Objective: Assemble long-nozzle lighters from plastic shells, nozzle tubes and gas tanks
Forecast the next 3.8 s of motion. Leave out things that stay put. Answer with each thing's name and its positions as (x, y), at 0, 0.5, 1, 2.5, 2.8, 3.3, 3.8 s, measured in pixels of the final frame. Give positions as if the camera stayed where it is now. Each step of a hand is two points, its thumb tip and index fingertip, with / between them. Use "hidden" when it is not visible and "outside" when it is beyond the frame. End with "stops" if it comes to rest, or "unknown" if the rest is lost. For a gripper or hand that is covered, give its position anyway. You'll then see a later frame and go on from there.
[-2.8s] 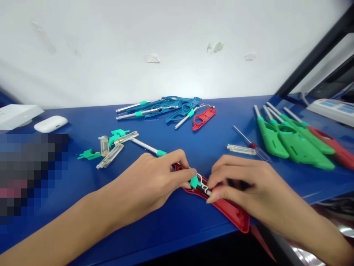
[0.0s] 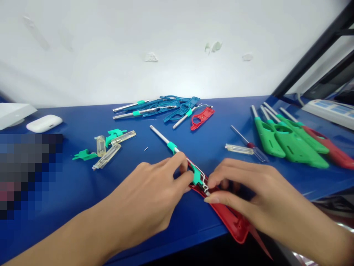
left hand: (172, 183)/(188, 187) (172, 184)/(189, 185) (173, 187)/(189, 186) (179, 181)/(185, 187) (177, 169)/(185, 169) (183, 172)/(193, 172) (178, 172)/(187, 177)
right hand: (206, 192)/(209, 192) (221, 194)/(212, 192) (229, 213)/(214, 199) (225, 209)/(208, 197) (238, 206)/(216, 193) (225, 202)/(210, 176) (220, 197)/(207, 179)

